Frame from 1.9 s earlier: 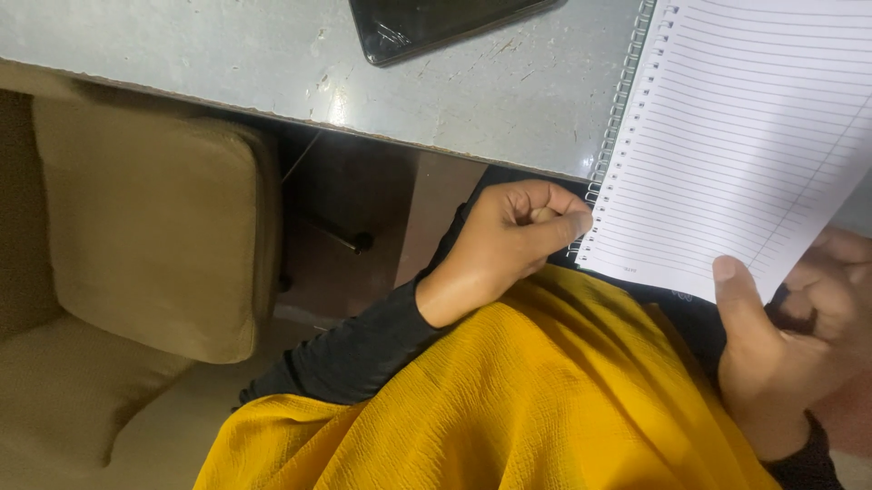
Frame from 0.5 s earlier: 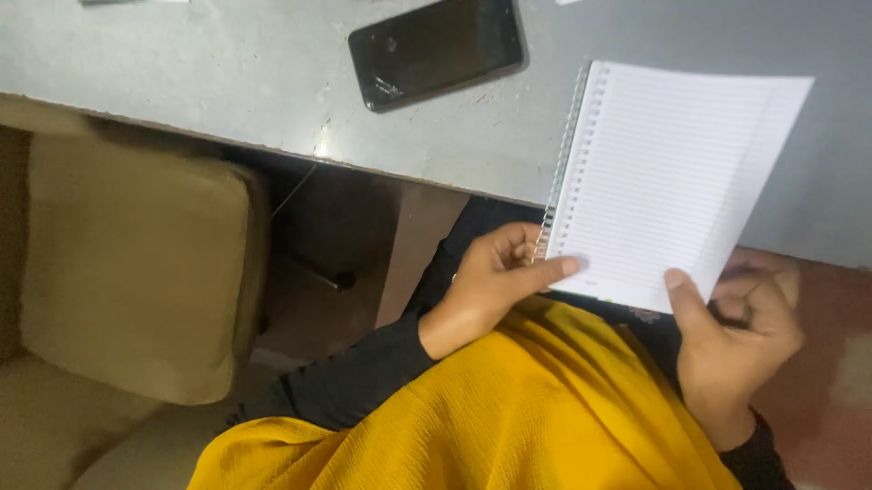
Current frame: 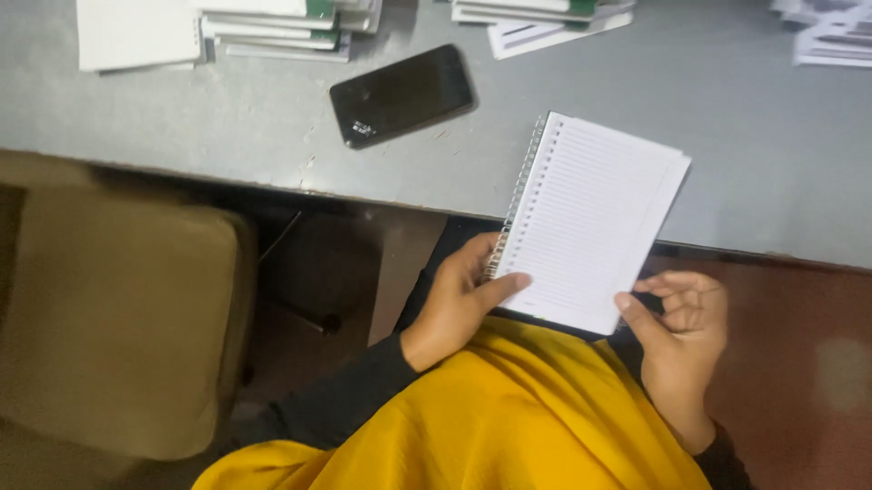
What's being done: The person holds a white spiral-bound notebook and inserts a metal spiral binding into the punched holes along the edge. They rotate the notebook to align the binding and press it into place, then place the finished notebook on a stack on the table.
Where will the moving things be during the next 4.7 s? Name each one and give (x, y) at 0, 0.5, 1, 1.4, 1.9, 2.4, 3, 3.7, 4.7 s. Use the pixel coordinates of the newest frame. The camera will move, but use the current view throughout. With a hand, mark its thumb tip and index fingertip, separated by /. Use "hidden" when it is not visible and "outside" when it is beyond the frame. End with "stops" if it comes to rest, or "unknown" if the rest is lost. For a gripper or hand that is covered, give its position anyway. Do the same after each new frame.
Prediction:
white spiral-bound notebook: (589, 222) (628, 322) (720, 239) (678, 211) (663, 199) (647, 211) (662, 208) (670, 203) (679, 199)
left hand: (525, 278)/(524, 241) (557, 316)/(589, 277) (617, 229)/(637, 182) (597, 207)/(590, 159) (595, 186)/(580, 159) (593, 190)/(589, 172) (601, 180)/(599, 144) (597, 175)/(594, 148) (613, 179)/(619, 142)
right hand: (622, 296)/(667, 281) (712, 306)/(748, 245) (799, 247)/outside (753, 237)/(828, 176) (736, 225)/(769, 180) (707, 190)/(691, 171) (563, 199)/(591, 140) (545, 190)/(572, 134) (633, 175)/(650, 181)

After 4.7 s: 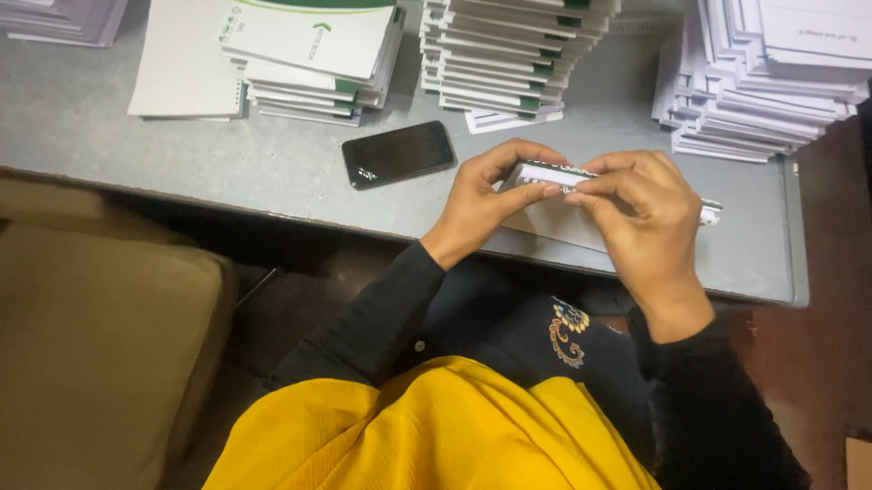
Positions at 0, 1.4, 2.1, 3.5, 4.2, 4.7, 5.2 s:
white spiral-bound notebook: (599, 201) (612, 220) (618, 213) (608, 198) (416, 242) (191, 150) (114, 124)
left hand: (558, 189)/(560, 166) (576, 208)/(578, 187) (565, 182)/(573, 188) (546, 184)/(548, 149) (309, 274)/(348, 254) (121, 199)/(104, 189) (74, 148)/(78, 150)
right hand: (570, 189)/(581, 191) (660, 218)/(664, 202) (694, 230)/(689, 211) (651, 213)/(680, 176) (441, 299)/(415, 285) (398, 267)/(377, 260) (506, 240)/(502, 231)

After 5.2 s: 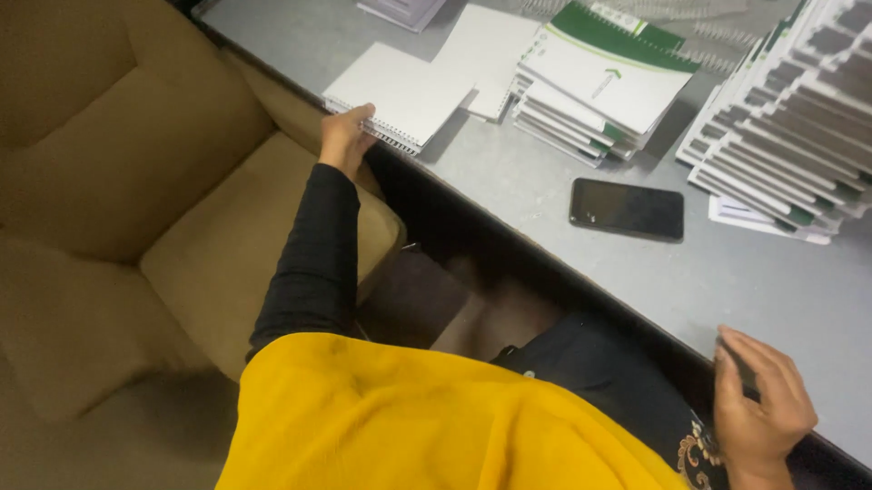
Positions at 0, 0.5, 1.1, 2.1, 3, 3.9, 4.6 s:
left hand: (373, 106)/(371, 108) (362, 106)/(354, 115) (536, 40)/(499, 57) (542, 53)/(508, 41) (704, 352)/(738, 338) (691, 353)/(734, 341) (812, 374)/(832, 320)
right hand: (723, 345)/(726, 336) (727, 346)/(728, 337) (732, 348)/(734, 338) (736, 353)/(731, 341) (728, 409)/(715, 390) (736, 417)/(721, 415) outside

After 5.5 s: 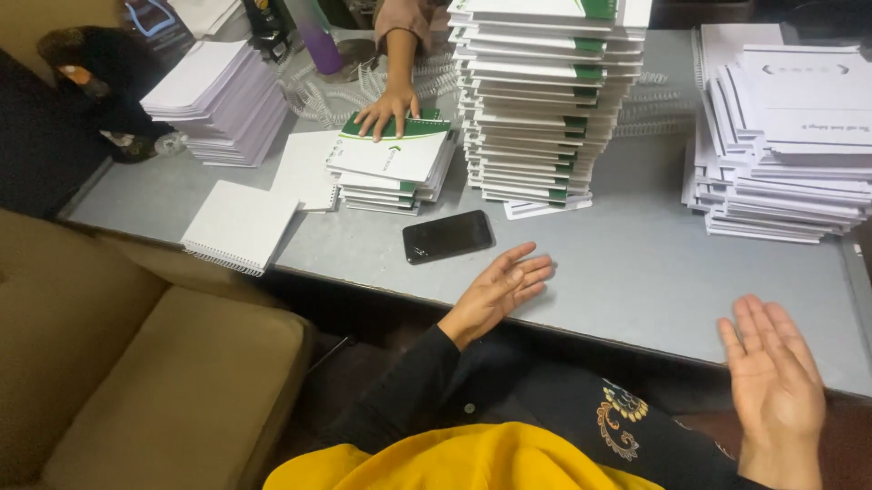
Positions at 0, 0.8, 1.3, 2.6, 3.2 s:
left hand: (521, 272)/(534, 246) (567, 218)/(585, 185) (587, 47)/(603, 19) (556, 313)/(553, 315) (559, 312)/(549, 318)
right hand: (769, 335)/(772, 310) (775, 342)/(774, 311) (769, 344)/(770, 313) (631, 352)/(654, 321) (630, 352)/(654, 323)

